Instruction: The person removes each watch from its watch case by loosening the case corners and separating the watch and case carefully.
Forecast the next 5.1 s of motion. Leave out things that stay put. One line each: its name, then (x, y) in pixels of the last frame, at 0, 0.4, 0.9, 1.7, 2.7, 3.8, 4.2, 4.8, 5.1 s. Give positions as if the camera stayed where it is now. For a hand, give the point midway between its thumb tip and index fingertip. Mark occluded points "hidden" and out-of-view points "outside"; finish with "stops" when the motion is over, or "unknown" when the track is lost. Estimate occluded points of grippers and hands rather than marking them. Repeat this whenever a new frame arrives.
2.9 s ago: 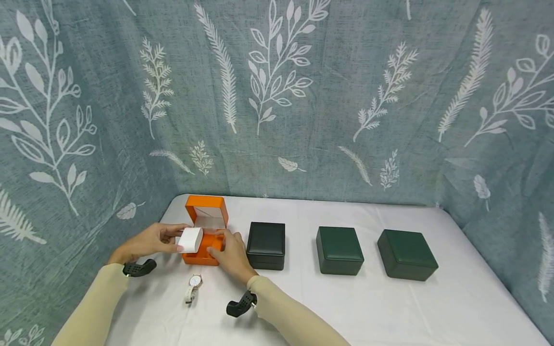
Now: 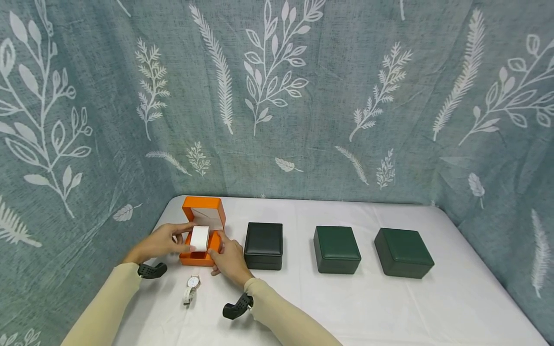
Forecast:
left hand: (206, 234) (208, 234) (208, 233) (208, 234) (208, 237) (208, 239) (210, 238) (217, 242) (226, 246)
right hand: (222, 237) (222, 237) (222, 237) (222, 237) (223, 237) (222, 238) (220, 241) (222, 250) (232, 253)

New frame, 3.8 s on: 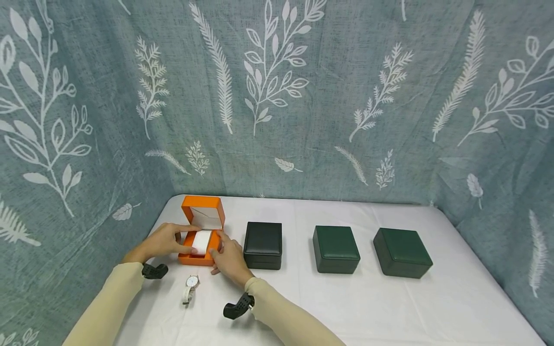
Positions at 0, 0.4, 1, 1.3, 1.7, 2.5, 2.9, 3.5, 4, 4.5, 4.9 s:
left hand: (207, 238) (209, 238) (217, 241) (226, 246) (237, 249) (249, 252) (253, 251) (254, 247) (255, 244) stops
right hand: (221, 238) (220, 241) (222, 250) (231, 253) (259, 250) (288, 253) (293, 253) (288, 245) (284, 241) stops

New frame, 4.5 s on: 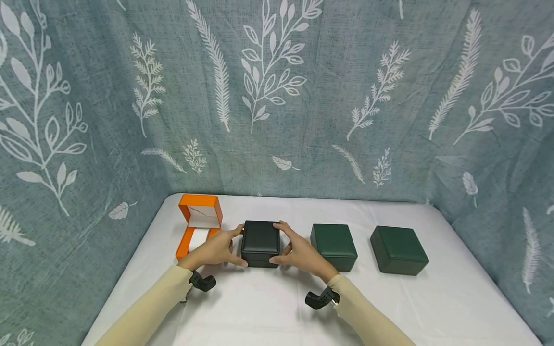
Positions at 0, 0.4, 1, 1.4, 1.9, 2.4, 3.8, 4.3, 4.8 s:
right hand: (279, 238) (278, 238) (277, 239) (277, 237) (278, 236) (278, 234) (279, 217) (280, 213) (282, 207)

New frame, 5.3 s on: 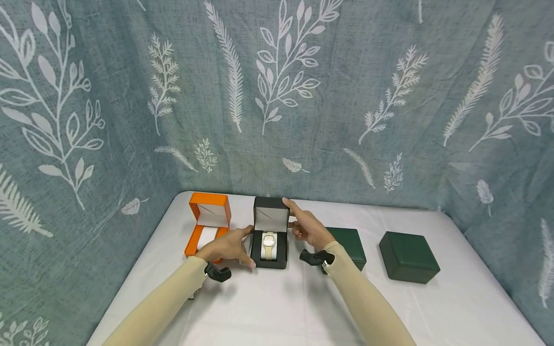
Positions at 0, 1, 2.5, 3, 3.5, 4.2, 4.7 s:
left hand: (262, 242) (262, 242) (262, 242) (263, 242) (267, 241) (274, 242) (274, 242)
right hand: (292, 206) (297, 213) (287, 241) stops

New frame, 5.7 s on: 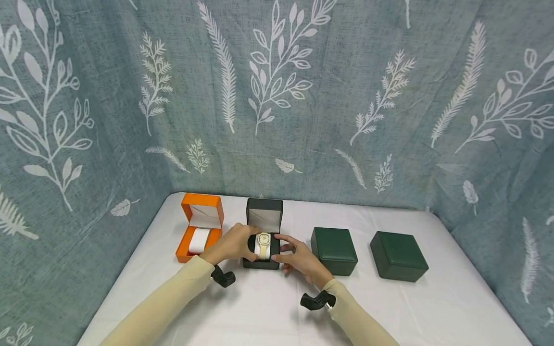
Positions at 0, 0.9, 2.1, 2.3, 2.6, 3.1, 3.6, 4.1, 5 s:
right hand: (280, 243) (280, 243) (281, 239) (281, 234) (276, 236) (270, 239) stops

